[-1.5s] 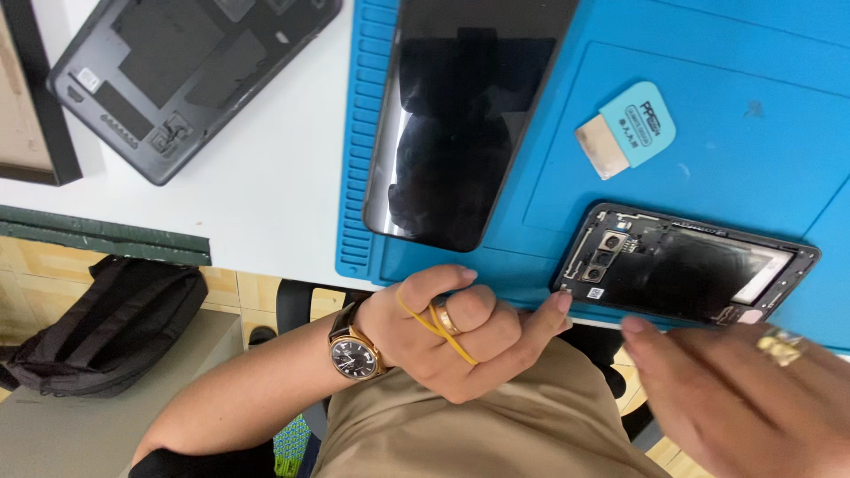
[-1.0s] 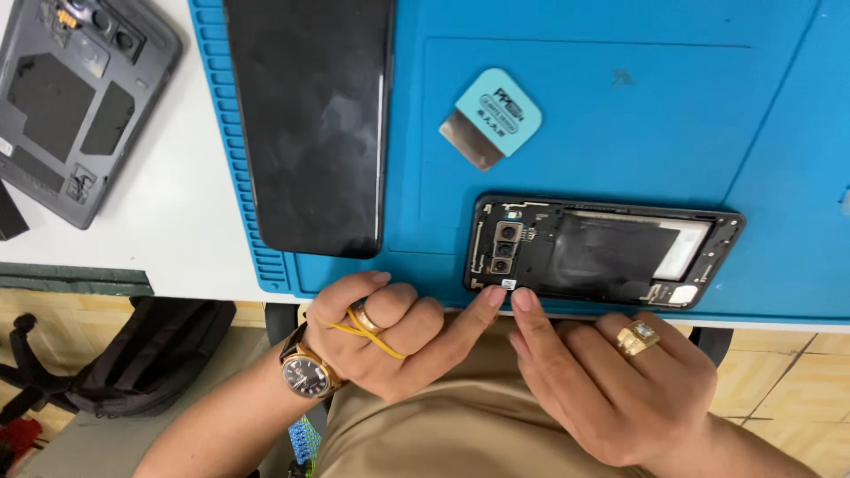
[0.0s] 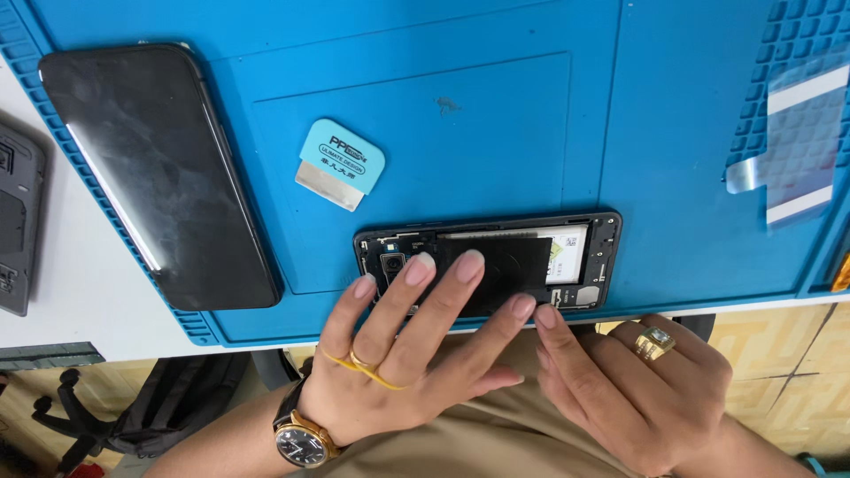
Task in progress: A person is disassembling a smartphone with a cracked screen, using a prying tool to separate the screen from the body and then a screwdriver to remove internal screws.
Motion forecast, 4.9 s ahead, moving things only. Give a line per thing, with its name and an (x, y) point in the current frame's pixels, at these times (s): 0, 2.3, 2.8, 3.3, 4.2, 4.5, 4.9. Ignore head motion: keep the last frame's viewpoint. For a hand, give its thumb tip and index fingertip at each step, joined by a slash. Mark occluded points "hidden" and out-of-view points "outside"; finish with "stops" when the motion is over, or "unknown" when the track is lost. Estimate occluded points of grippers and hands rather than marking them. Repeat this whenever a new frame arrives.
opened smartphone with exposed internals: (489, 266) (507, 264) (482, 267) (479, 272) (416, 289) (390, 331) (408, 345)
gray and yellow precision screwdriver: hidden hidden (778, 107) (781, 55) (708, 82) (689, 340) (732, 383)
left hand: (526, 393)/(522, 304) (463, 327)/(402, 227) (440, 313)/(402, 233) (447, 322)/(434, 236) (435, 351)/(387, 225) (390, 337)/(384, 346) (411, 386)/(422, 410)

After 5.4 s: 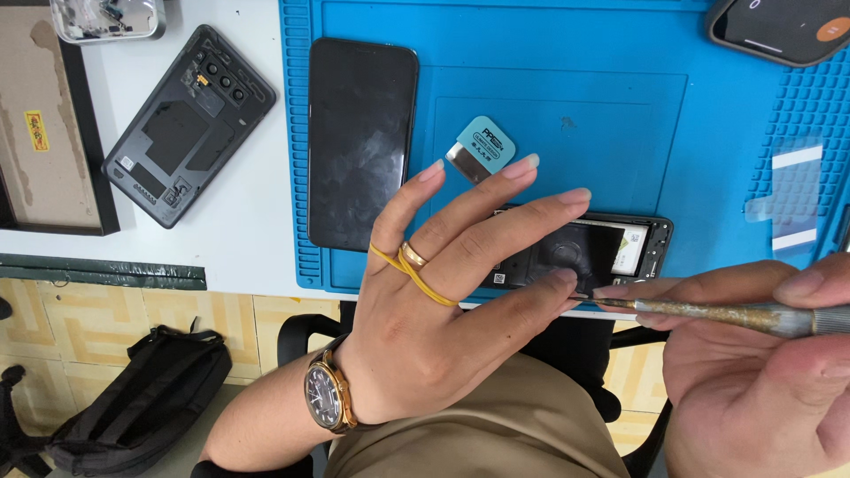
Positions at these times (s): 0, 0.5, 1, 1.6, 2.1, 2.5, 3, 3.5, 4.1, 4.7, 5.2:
opened smartphone with exposed internals: (571, 252) (569, 257) (564, 256) (554, 263) (549, 260) (552, 257) (566, 259) (583, 252) (584, 249) (571, 243) (562, 251)
gray and yellow precision screwdriver: (777, 320) (692, 282) (639, 296) (637, 241) (659, 226) (642, 239) (696, 252) (761, 11) outside (704, 257) (719, 281)
left hand: (563, 280)/(570, 299) (551, 339)/(527, 274) (543, 342)/(528, 270) (549, 341)/(528, 268) (548, 336)/(523, 265) (552, 335)/(524, 263) (556, 334)/(536, 266) (562, 334)/(544, 264) (570, 333)/(544, 261) (564, 322)/(554, 293) (548, 318)/(539, 297)
right hand: (828, 357)/(786, 279) (652, 287)/(677, 249) (574, 307)/(606, 268) (608, 295)/(698, 264) (679, 269)/(696, 216) (644, 314)/(657, 207) (697, 310)/(691, 251) (773, 24)/(705, 48) (809, 29)/(721, 20) (772, 248)/(725, 225) (751, 308)/(693, 242)

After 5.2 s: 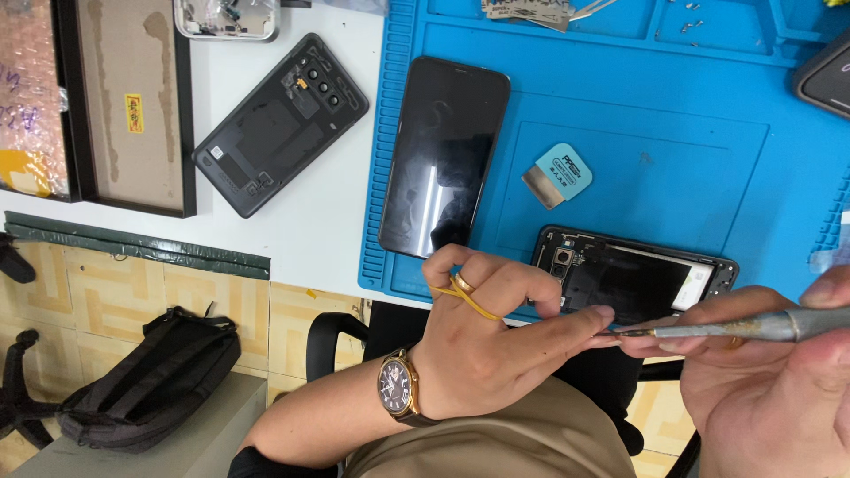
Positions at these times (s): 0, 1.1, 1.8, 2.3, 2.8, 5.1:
gray and yellow precision screwdriver: (784, 325) (790, 370) (722, 310) (674, 273) (646, 280) (784, 327)
left hand: (611, 342)/(606, 321) (608, 312)/(601, 314) (590, 339)/(570, 229) (575, 314)/(591, 248) (559, 310)/(590, 246) (593, 325)/(574, 258)
right hand: (821, 355)/(754, 284) (845, 416)/(837, 341) (684, 335)/(735, 287) (638, 331)/(745, 307) (693, 316)/(673, 277) (756, 330)/(664, 291)

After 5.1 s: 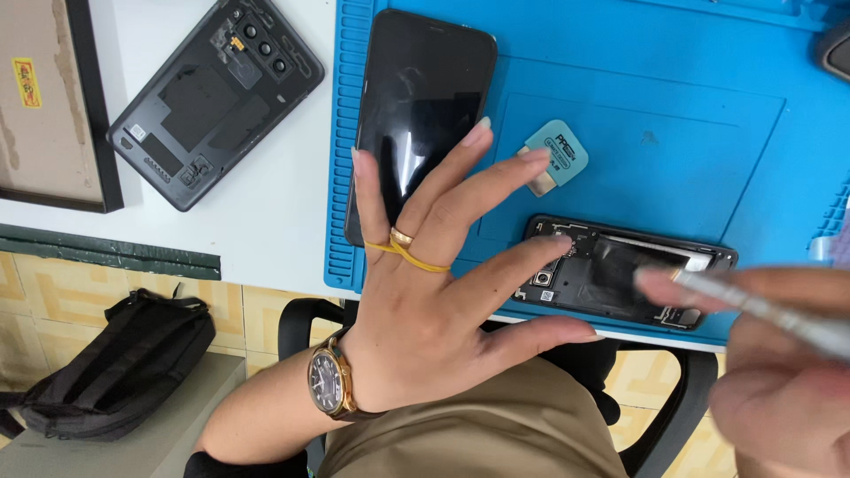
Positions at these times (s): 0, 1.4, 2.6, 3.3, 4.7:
opened smartphone with exposed internals: (624, 272) (622, 281) (620, 310) (628, 302) (636, 292)
gray and yellow precision screwdriver: (784, 319) (676, 400) (594, 338) (599, 334) (828, 239)
left hand: (595, 337)/(572, 259) (543, 339)/(521, 258) (544, 352)/(537, 278) (556, 354)/(549, 252) (551, 339)/(528, 254)
right hand: (757, 324)/(657, 278) (670, 416)/(680, 386) (588, 383)/(686, 384) (600, 372)/(677, 378) outside/(804, 205)

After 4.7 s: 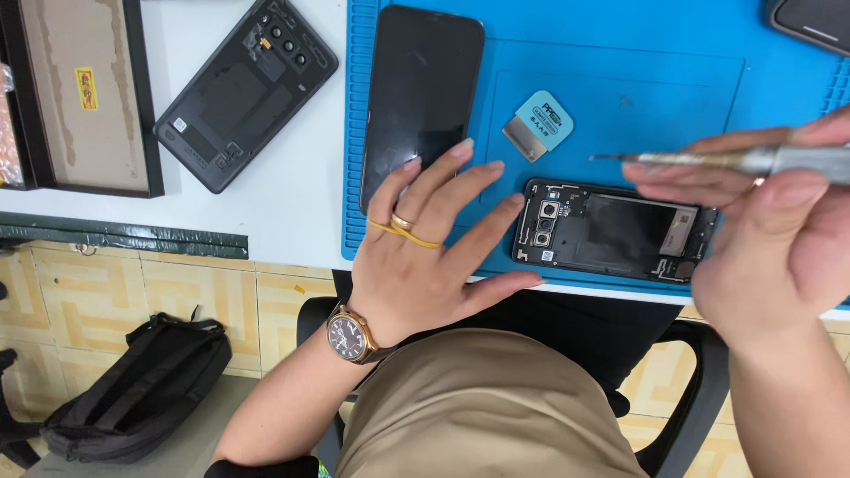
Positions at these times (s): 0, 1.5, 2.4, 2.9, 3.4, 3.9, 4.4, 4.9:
opened smartphone with exposed internals: (616, 232) (606, 240) (590, 240) (580, 237) (573, 236) (618, 235) (623, 233) (607, 231)
gray and yellow precision screwdriver: (770, 159) (602, 183) hidden hidden hidden (754, 25) (739, 70) (722, 120)
left hand: (545, 285)/(519, 210) (544, 281)/(531, 208) (551, 280)/(536, 204) (577, 267)/(524, 209) (571, 267)/(519, 218) (573, 279)/(525, 215) (574, 277)/(526, 213) (561, 279)/(523, 213)
right hand: (791, 176)/(752, 139) (580, 246)/(651, 190) (577, 224)/(667, 187) unknown

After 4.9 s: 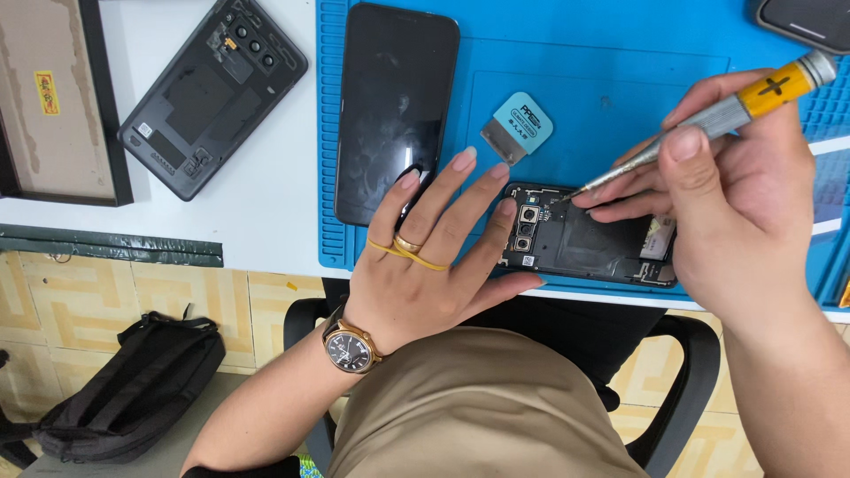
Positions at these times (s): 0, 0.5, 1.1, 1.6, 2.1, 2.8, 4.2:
opened smartphone with exposed internals: (594, 236) (593, 236) (586, 235) (584, 234) (577, 231) (541, 245) (593, 242)
gray and yellow precision screwdriver: (711, 123) (668, 165) (655, 181) (658, 205) (617, 243) (565, 258) (764, 219)
left hand: (547, 286)/(509, 218) (537, 269)/(510, 238) (514, 250)/(510, 252) (544, 287)/(505, 236) (547, 290)/(504, 232) (549, 291)/(515, 207) (543, 288)/(522, 200)
right hand: (673, 136)/(679, 125) (631, 192)/(634, 164) (613, 206)/(624, 179) (610, 224)/(637, 187) (571, 263)/(598, 219) (542, 293)/(639, 261) (768, 247)/(785, 213)

